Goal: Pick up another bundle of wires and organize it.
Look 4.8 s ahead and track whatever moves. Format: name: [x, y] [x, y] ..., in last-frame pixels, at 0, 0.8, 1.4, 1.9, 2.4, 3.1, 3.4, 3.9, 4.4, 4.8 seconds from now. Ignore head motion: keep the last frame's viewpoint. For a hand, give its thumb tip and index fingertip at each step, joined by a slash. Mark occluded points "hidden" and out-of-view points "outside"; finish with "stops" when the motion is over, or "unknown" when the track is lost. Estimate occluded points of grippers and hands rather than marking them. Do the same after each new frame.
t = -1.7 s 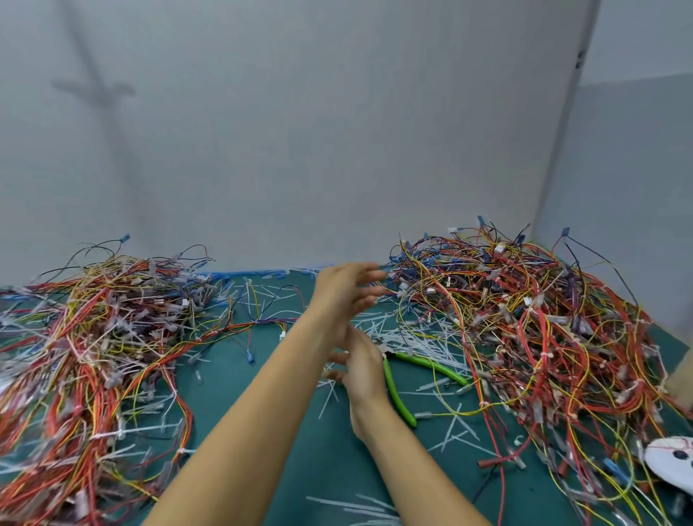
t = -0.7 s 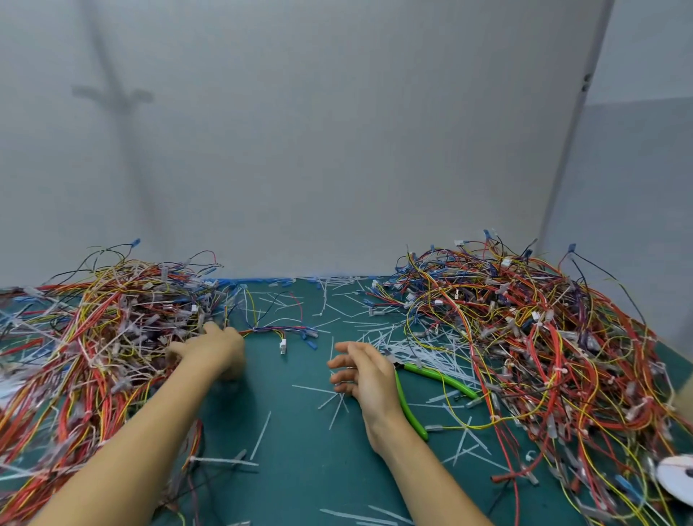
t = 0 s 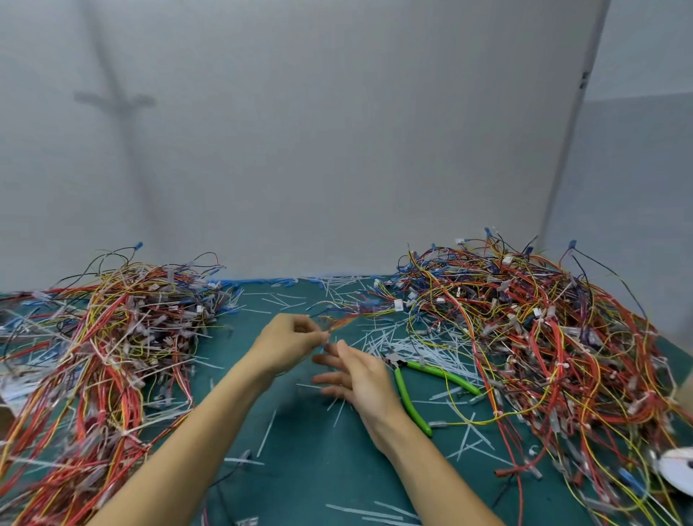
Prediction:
red and yellow wire harness: [325, 331] [289, 366] [280, 348] [277, 359] [273, 352] [290, 332] [302, 250] [333, 274] [380, 339] [378, 356]
left hand: [329, 337]/[325, 342] [266, 338]/[272, 347] [243, 336]/[247, 357] unknown
right hand: [335, 342]/[318, 347] [373, 308]/[355, 321] [403, 255]/[382, 269] [412, 264]/[390, 272] [392, 273]/[374, 282] [386, 258]/[370, 266] [336, 261]/[316, 261] [337, 302]/[326, 290] [357, 286]/[354, 307] [344, 333]/[337, 324]

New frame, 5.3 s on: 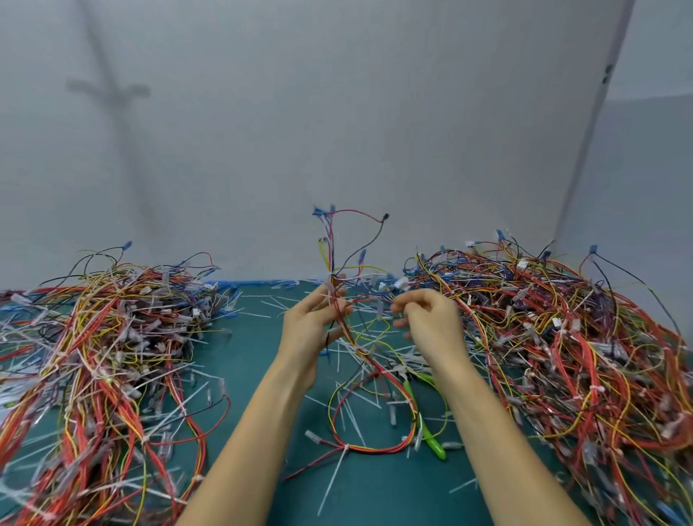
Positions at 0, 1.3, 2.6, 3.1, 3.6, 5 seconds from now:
red and yellow wire harness: [374, 364] [381, 360] [385, 358] [390, 337] [371, 334] [336, 285]
left hand: [348, 302]/[348, 281] [359, 271]/[363, 265] [359, 272]/[357, 267] [368, 265]/[364, 269] [387, 290]/[390, 288] [345, 260]/[348, 258]
right hand: [410, 307]/[392, 303] [366, 274]/[364, 270] [359, 275]/[371, 260] [377, 263]/[382, 246] [387, 246]/[383, 244] [362, 248]/[349, 249]

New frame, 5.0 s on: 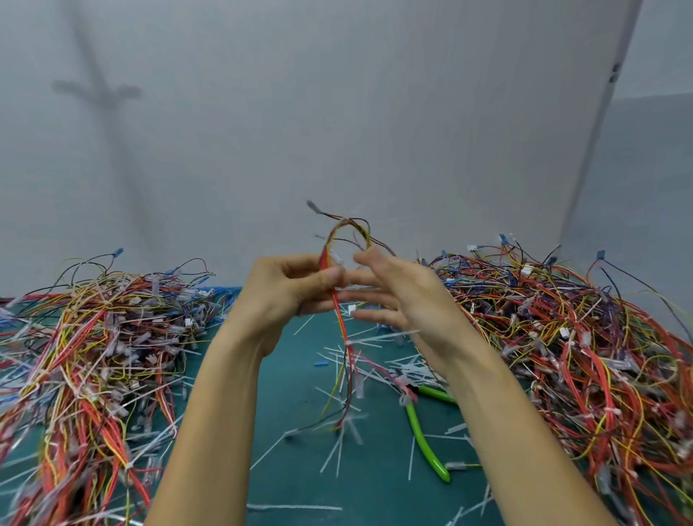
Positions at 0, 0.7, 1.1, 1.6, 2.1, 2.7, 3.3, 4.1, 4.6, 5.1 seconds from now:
red and yellow wire harness: [334, 298] [342, 284] [314, 315] [329, 328] [380, 332] [364, 340] [364, 339] [346, 334] [374, 327] [370, 328]
left hand: [343, 272]/[345, 269] [299, 245]/[316, 248] [291, 264]/[306, 256] [360, 301]/[389, 298] [344, 354]/[374, 316] [321, 255]/[337, 263] [341, 261]/[346, 265] [294, 241]/[294, 230] [308, 246]/[296, 246] [290, 245]/[294, 243]
right hand: [361, 259]/[347, 259] [340, 308]/[328, 294] [347, 357]/[328, 331] [392, 248]/[354, 273] [379, 277]/[362, 270] [351, 309]/[332, 293] [359, 323]/[340, 310] [356, 336]/[337, 315] [415, 397]/[421, 376] [408, 374]/[419, 367]

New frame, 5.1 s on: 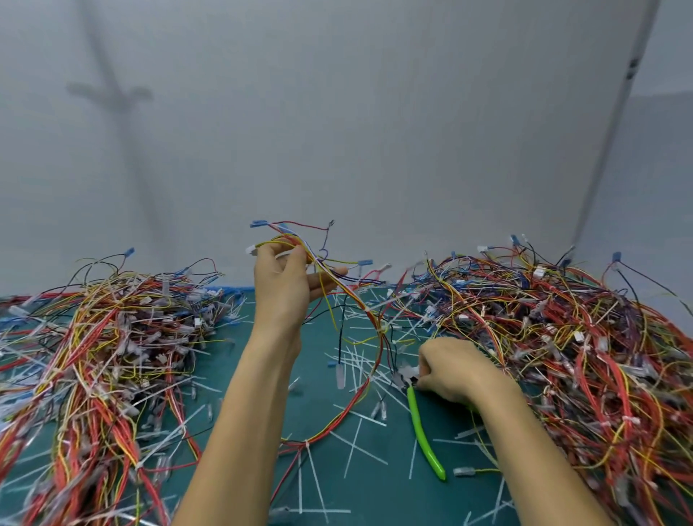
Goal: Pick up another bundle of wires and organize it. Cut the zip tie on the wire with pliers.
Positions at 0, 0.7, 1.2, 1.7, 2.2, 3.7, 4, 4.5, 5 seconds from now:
red and yellow wire harness: [379, 331] [347, 345] [359, 344] [373, 338] [376, 339] [377, 331] stops
green-handled cutting pliers: [422, 403] [448, 260] [474, 253] [463, 244] [425, 250] [396, 290] stops
left hand: [299, 246]/[303, 245] [295, 251]/[300, 221] [315, 267]/[320, 246] [326, 275]/[325, 249] [332, 258]/[342, 248] [357, 257]/[338, 242] [357, 259]/[340, 243] [360, 261]/[343, 245] [359, 262]/[343, 248]
right hand: [417, 377]/[428, 370] [454, 248]/[449, 241] [423, 257]/[462, 271] [444, 234]/[432, 216] [396, 236]/[388, 256] [366, 270]/[382, 309] stops

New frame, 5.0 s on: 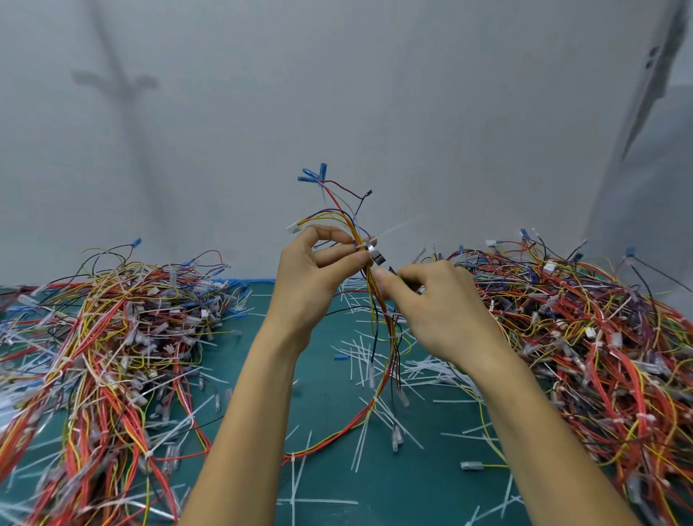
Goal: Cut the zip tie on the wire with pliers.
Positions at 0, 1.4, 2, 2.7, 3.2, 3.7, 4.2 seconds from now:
red and yellow wire harness: [389, 325] [381, 322] [379, 327] [380, 329] [385, 331] [376, 333] [366, 321]
green-handled cutting pliers: [406, 284] [413, 288] [409, 284] [419, 289] [420, 283] [412, 281] [399, 305]
left hand: [369, 254]/[352, 240] [329, 271]/[342, 234] [380, 272]/[346, 251] [358, 285]/[342, 255] [368, 272]/[348, 268] [353, 266]/[327, 259] [333, 246]/[298, 246]
right hand: [371, 261]/[390, 302] [387, 289]/[394, 293] [376, 280]/[387, 285] [379, 276]/[397, 283] [385, 281]/[396, 270] [379, 256]/[396, 261] [366, 260]/[371, 299]

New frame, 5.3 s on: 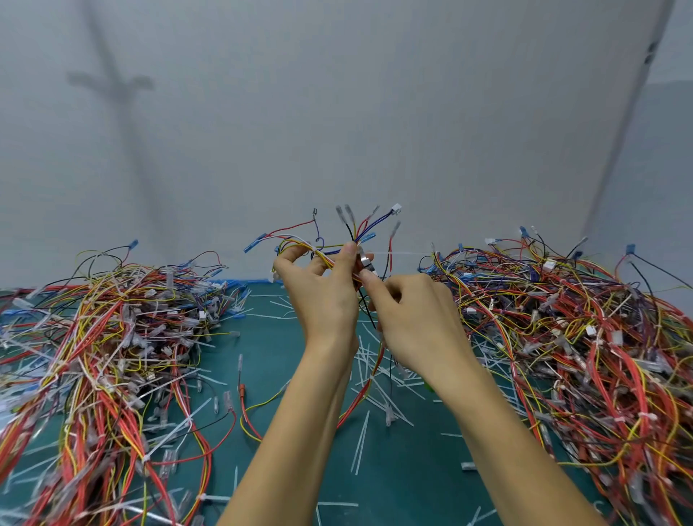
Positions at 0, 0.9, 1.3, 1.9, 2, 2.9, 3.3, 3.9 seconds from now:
red and yellow wire harness: [368, 309] [378, 315] [385, 327] [383, 323] [385, 321] [379, 311] [369, 307] [364, 311]
green-handled cutting pliers: [374, 273] [380, 283] [419, 301] [411, 290] [418, 288] [426, 273] [428, 275] [380, 276]
left hand: [349, 243]/[313, 244] [353, 245]/[318, 241] [323, 235]/[336, 247] [347, 224]/[352, 224] [360, 235]/[340, 216] [376, 267]/[333, 213] [372, 254]/[298, 195] [360, 252]/[298, 199]
right hand: [361, 263]/[383, 315] [365, 263]/[376, 316] [384, 250]/[391, 289] [378, 286]/[385, 295] [384, 278]/[387, 287] [395, 258]/[394, 257] [408, 236]/[397, 253] [370, 267]/[390, 313]

